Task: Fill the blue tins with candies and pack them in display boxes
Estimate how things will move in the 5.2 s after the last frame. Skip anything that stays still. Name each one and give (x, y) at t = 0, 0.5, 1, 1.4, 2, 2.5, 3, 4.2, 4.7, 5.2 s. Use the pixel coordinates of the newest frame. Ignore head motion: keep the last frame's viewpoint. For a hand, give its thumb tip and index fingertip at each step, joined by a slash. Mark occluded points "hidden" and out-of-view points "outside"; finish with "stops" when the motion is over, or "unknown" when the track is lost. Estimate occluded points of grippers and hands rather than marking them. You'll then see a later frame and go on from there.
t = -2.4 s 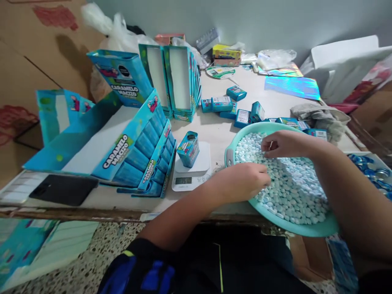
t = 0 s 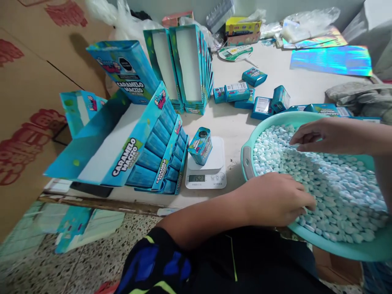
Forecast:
blue candy tin: hidden hidden hidden hidden hidden hidden hidden (371, 117) outside (352, 164)
left hand: (302, 208)/(306, 213) (298, 206)/(304, 211) (299, 209)/(307, 202) (298, 203)/(297, 205) (302, 206)/(305, 206) (207, 150)/(195, 125) unknown
right hand: (295, 148)/(290, 147) (231, 132)/(221, 133) (206, 133)/(200, 138) (249, 134)/(243, 134) (296, 158)/(298, 149) (308, 135)/(307, 137) (326, 128)/(311, 120) (373, 115)/(380, 104) (389, 99)/outside (330, 124)/(294, 140)

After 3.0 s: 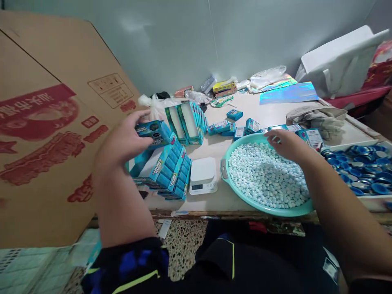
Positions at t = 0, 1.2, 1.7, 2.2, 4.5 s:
blue candy tin: hidden (310, 131) (315, 110) (265, 159) hidden
right hand: (270, 143)/(264, 139) (308, 130)/(312, 122) (307, 121)/(319, 109) (258, 141)/(251, 152) unknown

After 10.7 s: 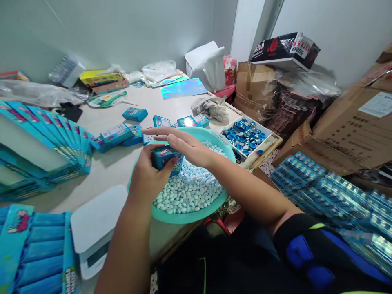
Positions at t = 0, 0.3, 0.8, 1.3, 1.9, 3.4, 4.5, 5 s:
blue candy tin: (167, 158) (168, 155) (157, 150) (154, 154) (179, 156) (169, 155) (61, 214) (86, 207)
left hand: (178, 157)/(164, 146) (180, 159)/(162, 147) (168, 150)/(146, 154) (167, 153)/(137, 140) (187, 159)/(180, 146) (179, 157)/(169, 145) (73, 204)/(40, 207) outside
right hand: (164, 135)/(144, 141) (176, 116)/(153, 116) (173, 178)/(184, 163) (178, 151)/(182, 154) (178, 109)/(180, 122) (170, 147)/(175, 148) (185, 126)/(187, 126) (191, 133)/(195, 120)

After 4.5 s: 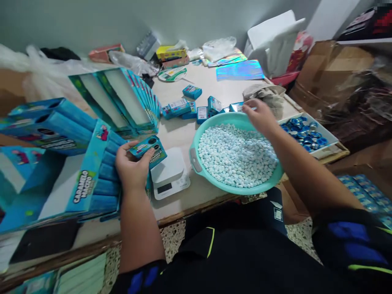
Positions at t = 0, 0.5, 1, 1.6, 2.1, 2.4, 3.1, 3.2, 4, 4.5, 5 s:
blue candy tin: (149, 151) (160, 152) stops
blue candy tin: hidden (239, 108) (238, 93) (215, 108) (210, 115) (214, 109) (220, 120) (224, 122) (224, 125) (221, 119) (217, 112)
handful of pale blue candies: hidden hidden hidden hidden hidden hidden (252, 115) (254, 109) (242, 101) hidden hidden
left hand: (156, 147)/(139, 143) (139, 187)/(131, 179) (215, 197)/(218, 196) (218, 112)/(207, 107) (218, 121)/(206, 112) (222, 117)/(214, 110) (222, 131)/(217, 116) (225, 134)/(223, 120) (228, 136)/(228, 123) (225, 131)/(221, 119) (225, 122)/(216, 111)
right hand: (241, 106)/(241, 107) (238, 115)/(244, 102) (241, 112)/(249, 70) (236, 126)/(235, 108) (221, 126)/(217, 131) (220, 128)/(214, 137) (258, 92)/(239, 103) (260, 83)/(239, 97) (255, 75)/(232, 92) (233, 123)/(233, 133) (221, 126)/(212, 138)

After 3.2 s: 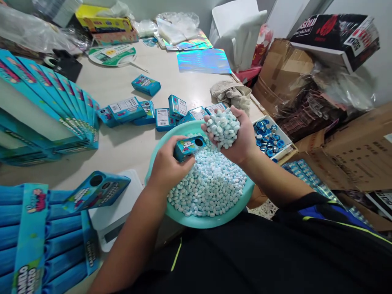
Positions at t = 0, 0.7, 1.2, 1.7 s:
blue candy tin: (190, 148) (189, 154) (184, 149) (178, 140)
handful of pale blue candies: (223, 129) (210, 126) hidden hidden
left hand: (193, 158)/(189, 140) (197, 162)/(196, 145) (192, 159)/(186, 143) (191, 147)/(178, 133)
right hand: (229, 102)/(205, 112) (222, 98)/(196, 112) (202, 140)/(202, 147) (188, 143)/(179, 155)

